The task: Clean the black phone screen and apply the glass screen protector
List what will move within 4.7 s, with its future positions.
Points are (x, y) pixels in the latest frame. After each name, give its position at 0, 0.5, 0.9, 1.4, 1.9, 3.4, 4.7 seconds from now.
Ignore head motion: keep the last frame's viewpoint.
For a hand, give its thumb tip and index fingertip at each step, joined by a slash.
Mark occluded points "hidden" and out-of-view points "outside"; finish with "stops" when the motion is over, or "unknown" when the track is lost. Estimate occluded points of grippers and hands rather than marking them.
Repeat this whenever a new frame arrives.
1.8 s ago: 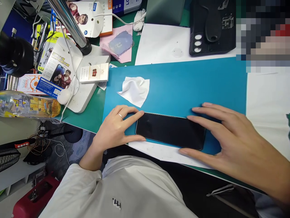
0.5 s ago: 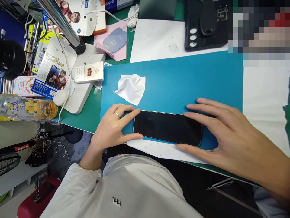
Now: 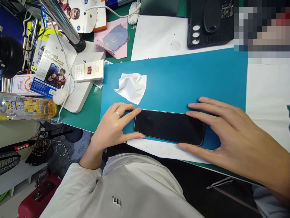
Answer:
left hand: (146, 136)/(144, 112) (145, 136)/(144, 111) (146, 140)/(146, 108) (147, 138)/(147, 108) (144, 130)/(145, 109) (148, 136)/(144, 109) (136, 126)/(143, 112)

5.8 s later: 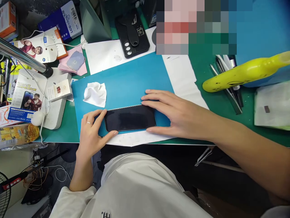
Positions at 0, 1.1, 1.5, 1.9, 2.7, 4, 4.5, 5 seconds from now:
white cleaning cloth: (95, 94) (95, 94) (95, 94) (95, 94) (103, 91) (106, 121) (112, 120) (150, 113)
left hand: (116, 130)/(108, 109) (117, 131)/(108, 110) (119, 133)/(108, 108) (120, 134)/(107, 109) (104, 99)/(104, 88) (102, 127)/(108, 125) (110, 127)/(115, 124) (144, 126)/(147, 123)
right hand: (147, 128)/(138, 105) (145, 130)/(139, 99) (144, 129)/(139, 97) (144, 131)/(140, 101) (150, 115)/(143, 99) (149, 115)/(142, 102) (150, 115)/(141, 101) (159, 111)/(147, 97)

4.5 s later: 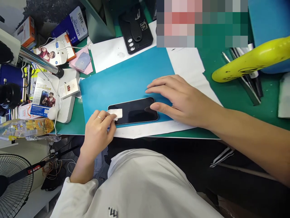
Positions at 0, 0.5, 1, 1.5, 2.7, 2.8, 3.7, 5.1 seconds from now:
white cleaning cloth: (115, 114) (152, 106) (120, 110) (132, 109) (127, 108) (134, 111) (132, 100) (123, 119)
left hand: (113, 120)/(118, 117) (145, 119)/(149, 116) (115, 119)/(122, 114) (129, 122)/(133, 115) (123, 121)/(128, 115) (127, 122)/(133, 118) (127, 110)/(133, 104) (132, 141)/(126, 149)
right hand: (150, 107)/(143, 95) (157, 103)/(148, 91) (158, 97)/(146, 88) (155, 100)/(147, 90) (153, 100)/(145, 91) (153, 100)/(145, 91) (149, 105)/(143, 95) (116, 159)/(119, 123)

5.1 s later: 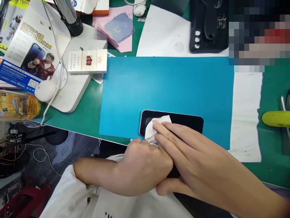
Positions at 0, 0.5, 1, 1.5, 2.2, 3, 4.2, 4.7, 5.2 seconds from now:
white cleaning cloth: (156, 128) (154, 127) (152, 126) (151, 126) (151, 131) (172, 131) (176, 124) (176, 119) (168, 119)
left hand: (156, 157)/(152, 167) (152, 150)/(148, 164) (150, 150)/(146, 160) (150, 151)/(146, 158) (156, 156)/(151, 162) (173, 158)/(180, 148) (161, 136)/(169, 124) (169, 138)/(185, 123) (166, 129)/(167, 123)
right hand: (152, 188)/(154, 133) (145, 177)/(152, 131) (141, 179)/(149, 131) (141, 183)/(145, 131) (146, 192)/(148, 137) (168, 161)/(173, 134) (182, 148)/(185, 127) unknown

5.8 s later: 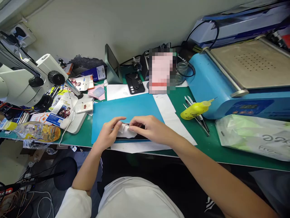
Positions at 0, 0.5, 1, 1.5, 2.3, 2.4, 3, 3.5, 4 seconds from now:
white cleaning cloth: (126, 130) (129, 124) (130, 130) (128, 131) (129, 131) (129, 131) (125, 127) (116, 128) (116, 130)
left hand: (121, 122)/(126, 119) (129, 128)/(132, 130) (128, 128)/(123, 131) (130, 130)/(122, 130) (132, 132)/(126, 128) (133, 132)/(126, 127) (126, 128)/(120, 122) (119, 129)/(113, 123) (118, 129)/(111, 126)
right hand: (129, 126)/(131, 130) (133, 125)/(135, 129) (129, 131)/(137, 129) unknown

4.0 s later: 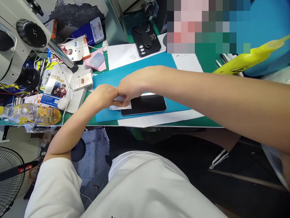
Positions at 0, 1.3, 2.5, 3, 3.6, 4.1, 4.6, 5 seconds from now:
white cleaning cloth: (120, 105) (131, 113) (156, 100) (143, 97) (125, 94) (126, 101) (125, 103) (149, 99)
left hand: (123, 103)/(113, 101) (127, 107)/(119, 108) (162, 101)/(145, 95) (142, 100)/(130, 95) (130, 104)/(128, 100) (144, 128)/(137, 102) (142, 124)/(130, 98) (168, 131)/(155, 98)
right hand: (124, 107)/(129, 100) (134, 114)/(143, 106) (158, 102)/(165, 91) (138, 97)/(146, 89) (132, 101)/(131, 98) (141, 118)/(136, 96) (150, 111)/(151, 83) (151, 111)/(152, 84)

